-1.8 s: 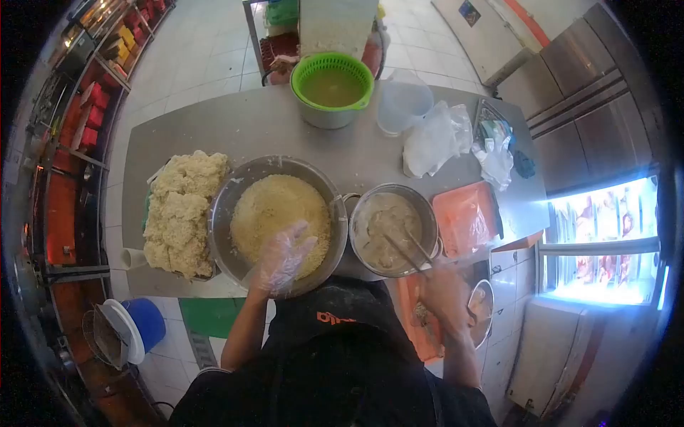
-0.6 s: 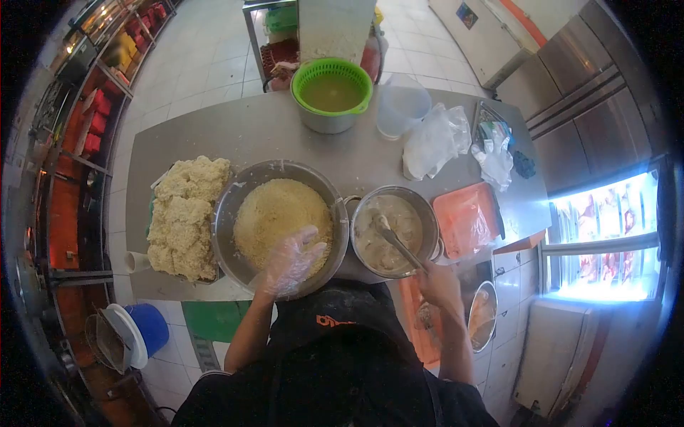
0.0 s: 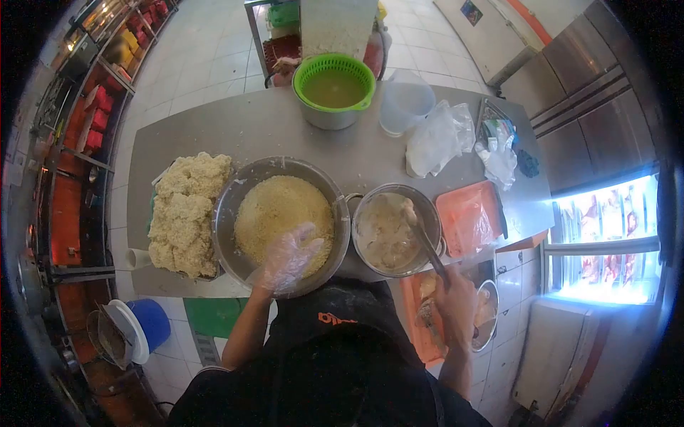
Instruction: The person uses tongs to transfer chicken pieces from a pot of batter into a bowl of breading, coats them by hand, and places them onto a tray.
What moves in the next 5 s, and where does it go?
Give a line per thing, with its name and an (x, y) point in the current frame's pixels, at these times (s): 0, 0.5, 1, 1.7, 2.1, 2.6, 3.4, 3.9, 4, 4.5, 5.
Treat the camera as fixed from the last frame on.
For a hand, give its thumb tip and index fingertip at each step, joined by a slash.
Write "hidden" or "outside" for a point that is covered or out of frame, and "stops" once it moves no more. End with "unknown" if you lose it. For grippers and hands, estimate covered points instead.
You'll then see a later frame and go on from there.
metal tongs: (431, 252) (414, 258) (412, 256) (396, 229) (413, 237) (409, 236) (414, 243) stops
chicken piece: (406, 209) (382, 221) (384, 211) (295, 223) (295, 223) (291, 217) (285, 225) (288, 216) (285, 216) stops
left hand: (319, 243)/(309, 228) (312, 243)/(300, 228) (267, 239)/(260, 237) (317, 257)/(291, 243) (303, 243)/(306, 232) (317, 215)/(288, 193) (303, 249)/(282, 218) (309, 225)/(283, 210) (316, 222)/(285, 200) (304, 225)/(287, 211) (302, 239)/(284, 225)
right hand: (438, 275)/(440, 274) (431, 283)/(430, 277) (435, 293)/(433, 286) (408, 263)/(420, 246) (423, 271)/(427, 261) (415, 268)/(424, 258) (417, 266)/(428, 258) (418, 267)/(430, 261) (417, 266)/(428, 261) (413, 268)/(428, 262) (416, 263)/(431, 257)

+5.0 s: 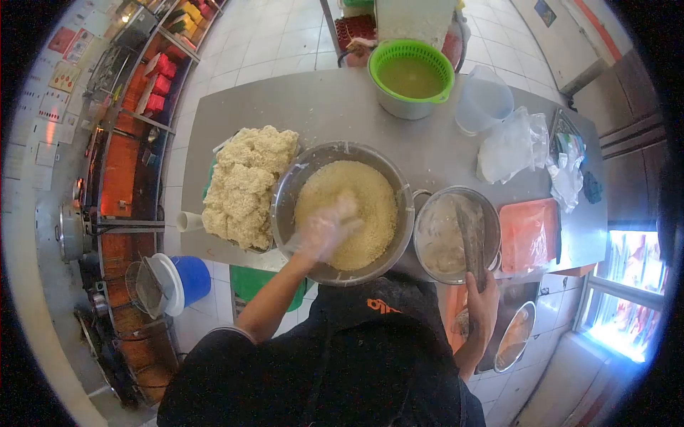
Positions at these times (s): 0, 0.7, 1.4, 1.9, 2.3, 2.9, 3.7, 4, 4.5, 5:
chicken piece: (344, 205) (338, 220) (342, 220) (345, 219) (340, 223) (334, 227) (343, 203) (353, 208) (346, 213) (347, 213)
left hand: (362, 229)/(345, 211) (359, 226)/(337, 201) (382, 251)/(382, 240) (371, 224)/(350, 198) (357, 234)/(316, 211) (361, 235)/(339, 207) (351, 212)/(334, 205) (358, 225)/(341, 210) (369, 225)/(363, 203) (359, 223)/(328, 198)

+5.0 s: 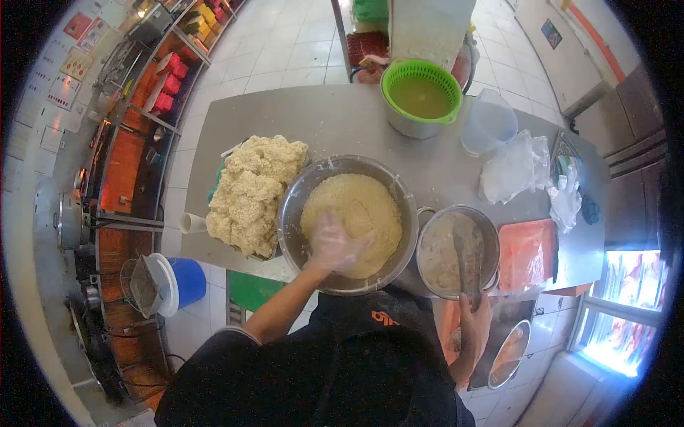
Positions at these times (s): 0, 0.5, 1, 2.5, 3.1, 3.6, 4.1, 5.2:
metal tongs: (469, 271) (467, 267) (468, 270) (454, 267) (463, 277) (468, 272) (459, 259) (448, 275)
chicken piece: (351, 226) (352, 226) (339, 229) (266, 152) hidden hidden hidden hidden
left hand: (364, 236)/(334, 210) (358, 241)/(350, 230) (348, 230)/(344, 240) (268, 155)/(265, 147) (262, 171)/(262, 171) (339, 250)/(338, 243) (366, 275)/(358, 264) (377, 252)/(366, 237)
right hand: (464, 295)/(478, 291) (459, 293)/(476, 286) (460, 295)/(479, 288) (448, 298)/(467, 288) (455, 304)/(468, 297) (476, 298)/(489, 290) (469, 272)/(472, 268) (458, 291)/(463, 292)

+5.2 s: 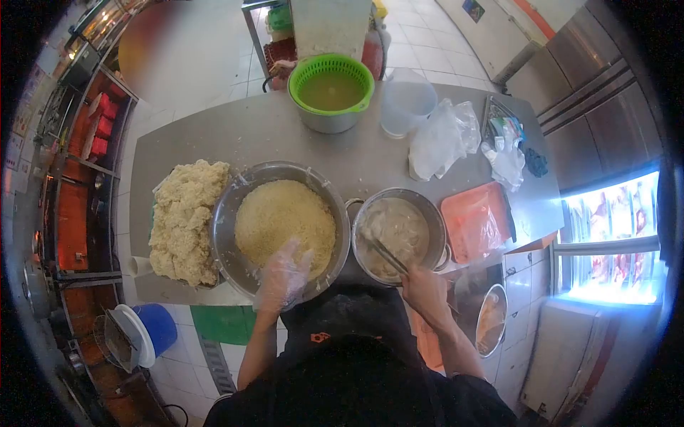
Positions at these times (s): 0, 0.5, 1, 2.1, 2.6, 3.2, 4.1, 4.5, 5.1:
metal tongs: (393, 262) (424, 245) (432, 257) (405, 234) (415, 243) (416, 245) (405, 244) (408, 239) (409, 244)
chicken piece: (370, 232) (392, 224) (405, 222) (283, 239) (281, 240) (277, 241) (280, 246) (279, 240) (283, 232)
left hand: (310, 256)/(297, 243) (305, 245)/(291, 232) (284, 263)/(270, 257) (295, 201)/(278, 196) (292, 272)/(265, 253) (291, 222)/(255, 215) (287, 256)/(278, 249) (293, 257)/(262, 239) (296, 243)/(276, 227)
right hand: (408, 276)/(415, 276) (436, 260)/(444, 261) (455, 286)/(454, 286) (410, 262)/(423, 250) (417, 270)/(433, 259) (421, 268)/(436, 257) (411, 269)/(426, 258) (413, 262)/(428, 250) (415, 270)/(431, 256)

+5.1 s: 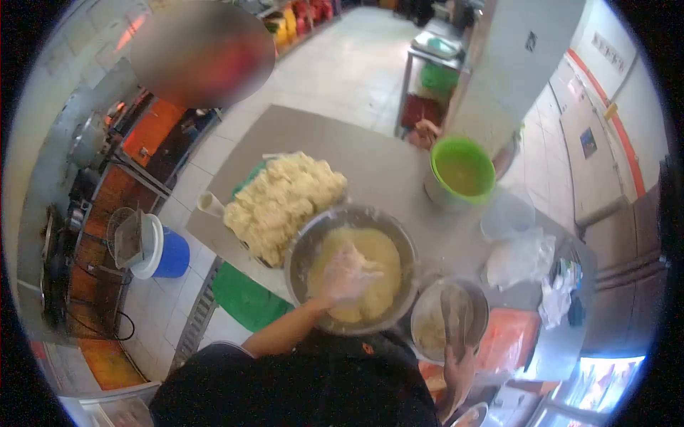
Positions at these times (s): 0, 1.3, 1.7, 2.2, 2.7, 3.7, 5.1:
metal tongs: (454, 329) (448, 327) (447, 328) (445, 329) (446, 331) hidden (456, 346)
chicken piece: (361, 264) (353, 250) (354, 258) (356, 266) (356, 260) hidden (357, 265)
left hand: (372, 279)/(362, 257) (373, 272)/(364, 255) (360, 308)/(351, 294) (376, 269)/(349, 247) (364, 266)/(353, 257) unknown

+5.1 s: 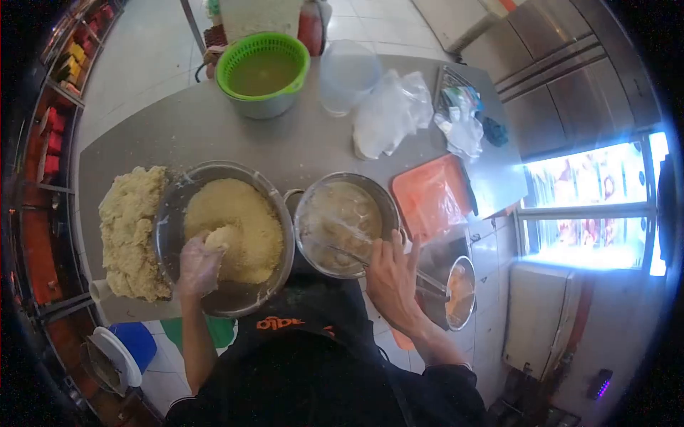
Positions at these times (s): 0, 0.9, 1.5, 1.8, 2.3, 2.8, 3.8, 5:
metal tongs: (369, 256) (360, 237) (367, 231) (364, 234) (360, 229) (362, 232) (364, 241) (360, 248)
chicken piece: (221, 239) (201, 243) (107, 199) (123, 170) (139, 180) hidden hidden hidden
left hand: (225, 248)/(215, 238) (203, 250)/(189, 239) (110, 192)/(99, 187) (127, 172)/(128, 170) (135, 176)/(129, 176) (146, 160)/(133, 157) (225, 238)/(223, 226) (231, 236)/(226, 218)
right hand: (376, 259)/(381, 243) (374, 268)/(390, 243) (380, 260)/(394, 237) (378, 263)/(391, 241) (374, 258)/(390, 235) (377, 260)/(391, 238) (372, 249)/(379, 244) (367, 260)/(379, 259)

